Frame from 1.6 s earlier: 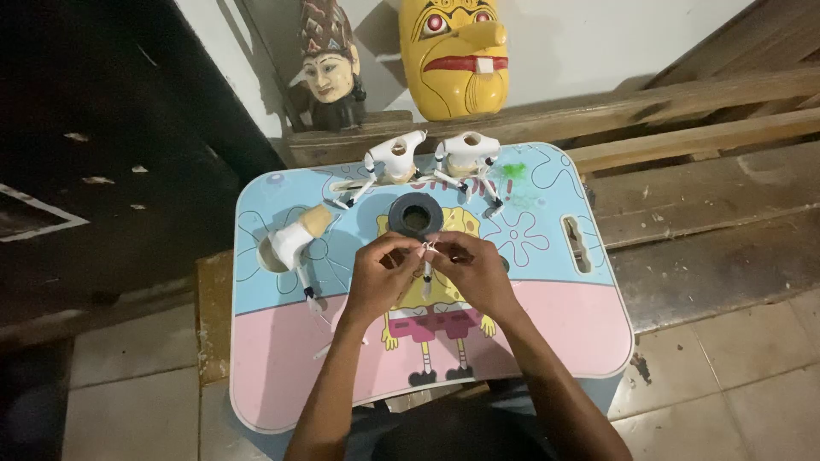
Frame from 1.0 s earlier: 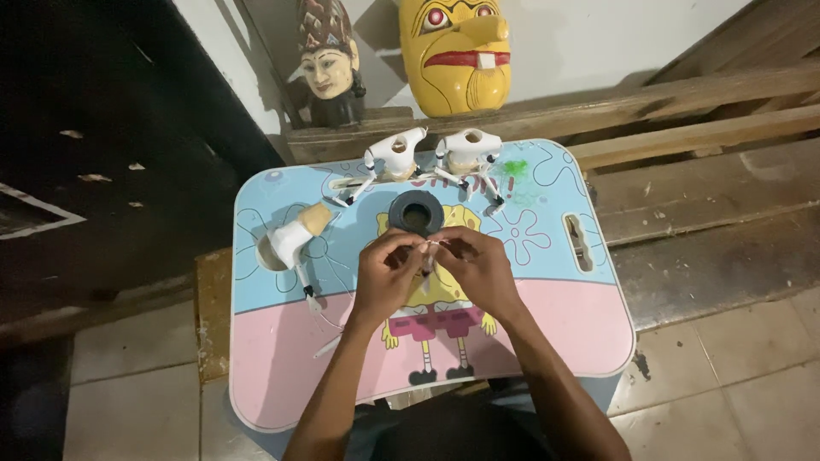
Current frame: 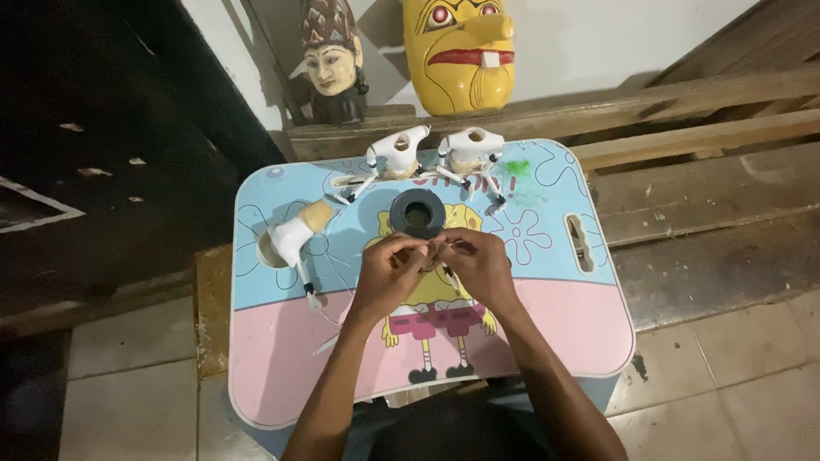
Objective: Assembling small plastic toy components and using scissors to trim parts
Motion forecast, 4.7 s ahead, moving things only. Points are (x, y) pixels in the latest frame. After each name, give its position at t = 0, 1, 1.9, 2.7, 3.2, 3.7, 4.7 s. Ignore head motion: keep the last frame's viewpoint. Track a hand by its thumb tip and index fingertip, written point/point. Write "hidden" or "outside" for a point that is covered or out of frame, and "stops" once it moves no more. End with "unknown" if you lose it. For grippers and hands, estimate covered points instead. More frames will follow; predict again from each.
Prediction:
small white jointed puppet arm with string: (445, 266) (445, 270) (439, 253) (440, 250) (441, 258) stops
left hand: (422, 251)/(431, 247) (429, 252)/(434, 248) (426, 252)/(429, 251) (429, 251)/(433, 247) (435, 261)/(436, 252) stops
right hand: (437, 249)/(433, 239) (441, 248)/(433, 242) (440, 269)/(449, 259) (450, 251)/(445, 249) stops

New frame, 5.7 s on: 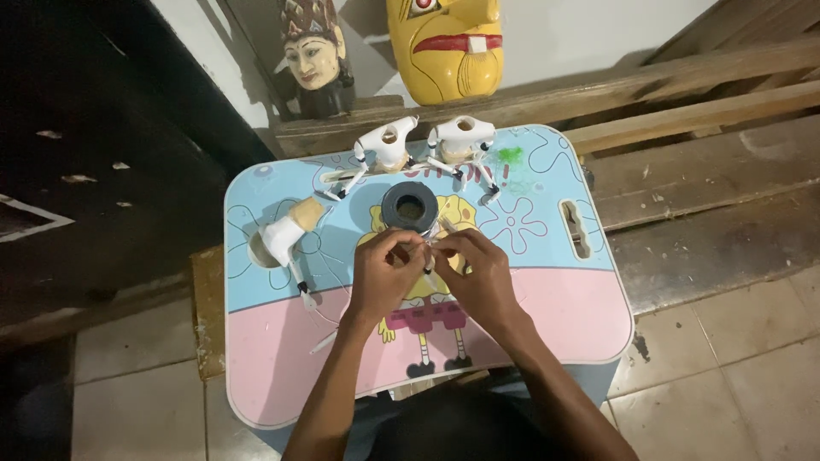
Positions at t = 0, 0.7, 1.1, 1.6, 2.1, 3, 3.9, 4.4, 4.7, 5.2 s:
small white jointed puppet arm with string: (429, 259) (433, 254) (432, 254) (431, 253) (430, 250) (430, 246) (428, 244) (425, 247) stops

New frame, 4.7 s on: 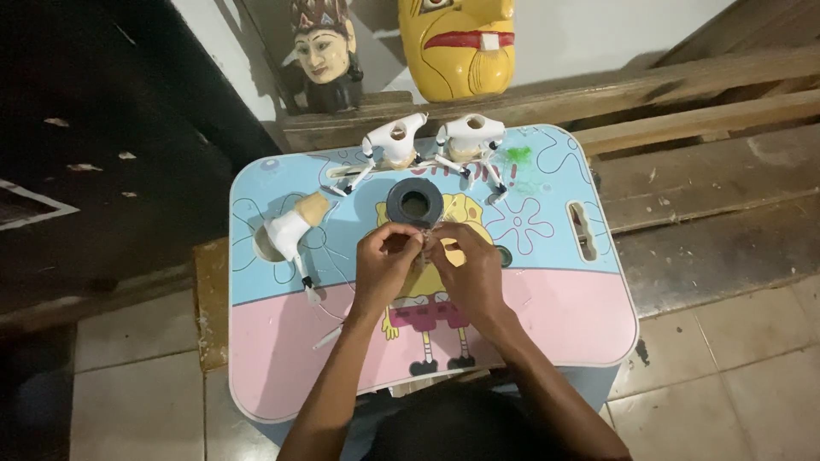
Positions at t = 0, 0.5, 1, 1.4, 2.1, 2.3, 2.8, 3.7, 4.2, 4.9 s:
small white jointed puppet arm with string: (425, 243) (427, 242) (428, 240) (431, 236) (436, 228) (437, 226) (438, 229) (435, 242) (442, 258) (436, 272)
left hand: (419, 240)/(420, 234) (420, 238)/(423, 228) (418, 233)/(423, 228) (421, 237)/(424, 228) (425, 237)/(428, 231) (423, 240)/(428, 232) (425, 244)/(431, 233) (428, 243)/(432, 234) (431, 246)/(437, 241) (433, 249)/(436, 248)

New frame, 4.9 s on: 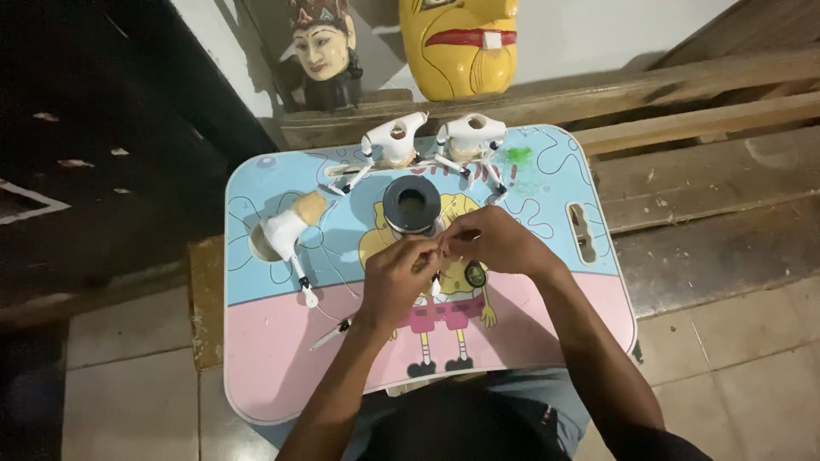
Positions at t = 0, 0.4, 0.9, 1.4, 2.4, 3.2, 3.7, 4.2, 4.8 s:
small white jointed puppet arm with string: (436, 273) (436, 257) (442, 253) (442, 253) (443, 221) (426, 217) stops

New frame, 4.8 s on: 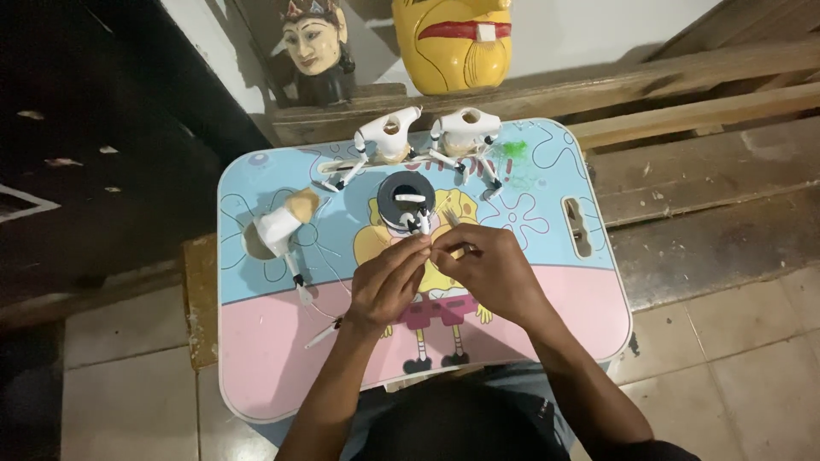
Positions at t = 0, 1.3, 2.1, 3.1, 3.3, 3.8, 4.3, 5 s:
small white jointed puppet arm with string: (420, 219) (427, 211) (421, 230) (421, 260) (423, 259) (424, 258) (416, 256) (412, 258)
right hand: (434, 254)/(430, 250) (428, 242)/(421, 240) (432, 244)/(425, 237) (429, 249)/(432, 244) (437, 246)/(434, 237) (432, 243)/(417, 229) (450, 223)/(436, 211) (437, 247)/(433, 241)

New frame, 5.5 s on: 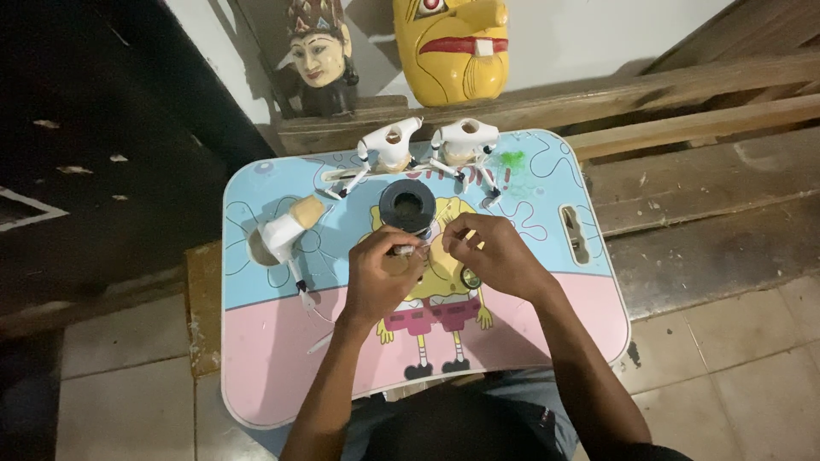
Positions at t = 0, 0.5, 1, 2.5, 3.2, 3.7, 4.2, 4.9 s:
small white jointed puppet arm with string: (410, 251) (410, 253) (424, 261) (414, 250) (410, 239) (416, 240) (415, 245) (427, 268)
right hand: (447, 242)/(445, 243) (445, 241)/(441, 238) (430, 248)/(420, 242) (425, 257)/(416, 250) (424, 260)/(421, 253) (422, 243)/(422, 242) (424, 250)/(419, 244) (435, 253)/(425, 243)

